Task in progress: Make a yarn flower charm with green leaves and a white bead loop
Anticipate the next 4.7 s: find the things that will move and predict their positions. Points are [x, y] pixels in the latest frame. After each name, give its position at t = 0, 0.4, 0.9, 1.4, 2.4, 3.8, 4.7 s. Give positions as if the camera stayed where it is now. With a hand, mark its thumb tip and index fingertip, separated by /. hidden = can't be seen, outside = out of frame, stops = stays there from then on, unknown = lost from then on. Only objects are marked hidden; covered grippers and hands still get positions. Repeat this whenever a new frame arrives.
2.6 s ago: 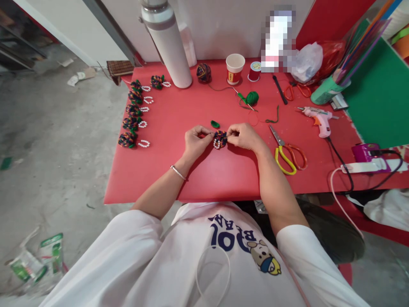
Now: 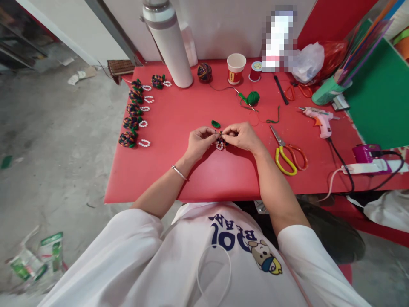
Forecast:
multicolored yarn flower with white bead loop: [220, 142] [220, 140] [220, 140] [220, 139] [219, 144] [226, 133] [218, 128]
left hand: [224, 134]/[216, 135] [223, 136]/[215, 136] [213, 136]/[218, 136] [212, 133]/[217, 132] [216, 133]/[218, 133] [225, 145]/[224, 129] [226, 139]/[223, 133]
right hand: [222, 136]/[221, 139] [223, 141]/[222, 143] [221, 135]/[217, 135] [220, 131]/[217, 128] [221, 135]/[218, 136] [224, 123]/[223, 126] [221, 127]/[219, 128]

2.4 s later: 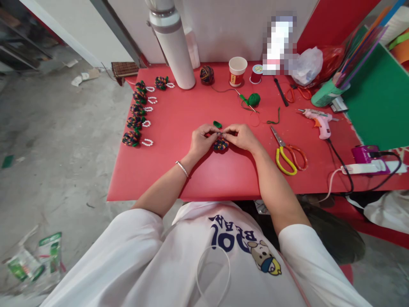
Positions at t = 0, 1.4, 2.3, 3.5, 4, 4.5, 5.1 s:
multicolored yarn flower with white bead loop: [220, 144] [228, 133] [220, 128] [222, 130] [222, 126] stops
left hand: [218, 134]/[220, 133] [226, 144]/[226, 129] [227, 139]/[224, 133] [226, 138]/[224, 138] [224, 136]/[221, 137] [224, 132]/[219, 133] [219, 127]/[218, 134]
right hand: [222, 136]/[220, 136] [226, 123]/[225, 127] [224, 127]/[221, 129] [227, 128]/[220, 121] [227, 130]/[226, 118] [222, 131]/[221, 119] [224, 124]/[224, 121]

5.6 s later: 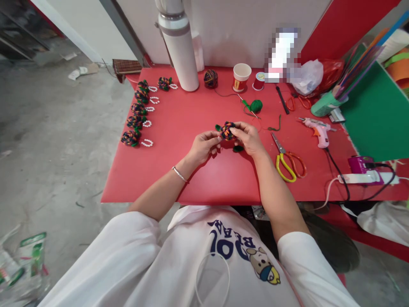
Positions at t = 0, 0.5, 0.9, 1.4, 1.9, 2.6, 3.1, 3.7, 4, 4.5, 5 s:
multicolored yarn flower with white bead loop: [228, 131] [229, 132] [230, 135] [232, 140] [231, 143] [230, 145] [230, 140] [227, 136] stops
left hand: [226, 138]/[221, 136] [224, 137]/[220, 133] [223, 137]/[220, 135] [223, 138]/[219, 137] [225, 139]/[218, 137] [225, 142]/[219, 137] [224, 142]/[221, 139] [219, 141]/[217, 139] [222, 139]/[219, 140] [219, 141]/[217, 137] [217, 142]/[219, 141]
right hand: [229, 128]/[229, 127] [231, 128]/[230, 125] [229, 132]/[226, 126] [232, 137]/[227, 129] [231, 139]/[229, 135] [223, 143]/[227, 138] [222, 143]/[222, 139] [221, 140]/[220, 135] [222, 137]/[222, 139] [224, 142]/[218, 130] [224, 142]/[217, 130]

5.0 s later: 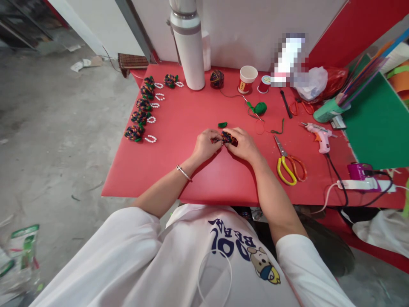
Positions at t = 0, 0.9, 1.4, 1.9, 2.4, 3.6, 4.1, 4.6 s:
multicolored yarn flower with white bead loop: [229, 138] [232, 132] [231, 132] [232, 133] [229, 135] [222, 129] stops
left hand: [220, 142]/[222, 141] [230, 142]/[224, 142] [231, 141]/[224, 139] [229, 139]/[225, 137] [228, 142]/[227, 128] [223, 134]/[221, 130] [224, 135]/[221, 131] unknown
right hand: [227, 142]/[221, 130] [232, 138]/[227, 123] [231, 138]/[226, 123] [231, 137]/[223, 123] [231, 141]/[221, 125] [221, 140]/[222, 141] [223, 139]/[224, 141] [224, 139]/[227, 136]

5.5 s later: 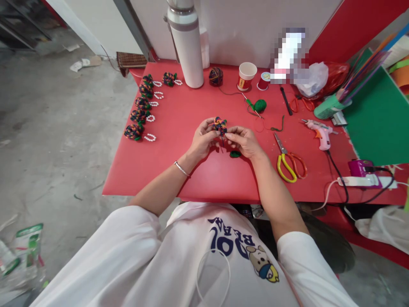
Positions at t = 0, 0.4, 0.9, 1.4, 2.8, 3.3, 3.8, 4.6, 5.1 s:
left hand: [222, 132]/[218, 123] [221, 128]/[218, 121] [224, 132]/[222, 124] [226, 135]/[219, 126] [224, 136]/[220, 127] [224, 135]/[220, 127] [224, 134]/[220, 127] [220, 137]/[223, 132] [220, 135]/[224, 132]

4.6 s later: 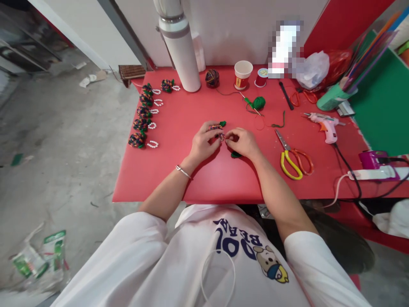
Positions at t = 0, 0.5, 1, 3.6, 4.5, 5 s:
multicolored yarn flower with white bead loop: [217, 135] [219, 134] [218, 134] [219, 134] [230, 136] [219, 133]
scissors with yellow and orange handles: [290, 155] [290, 155] [290, 155] [238, 156] [301, 149] [304, 149]
right hand: [227, 141]/[225, 139] [225, 137]/[223, 139] [234, 136]/[232, 137] [233, 139]/[225, 149] [300, 153]/[306, 147] [301, 152]/[305, 148]

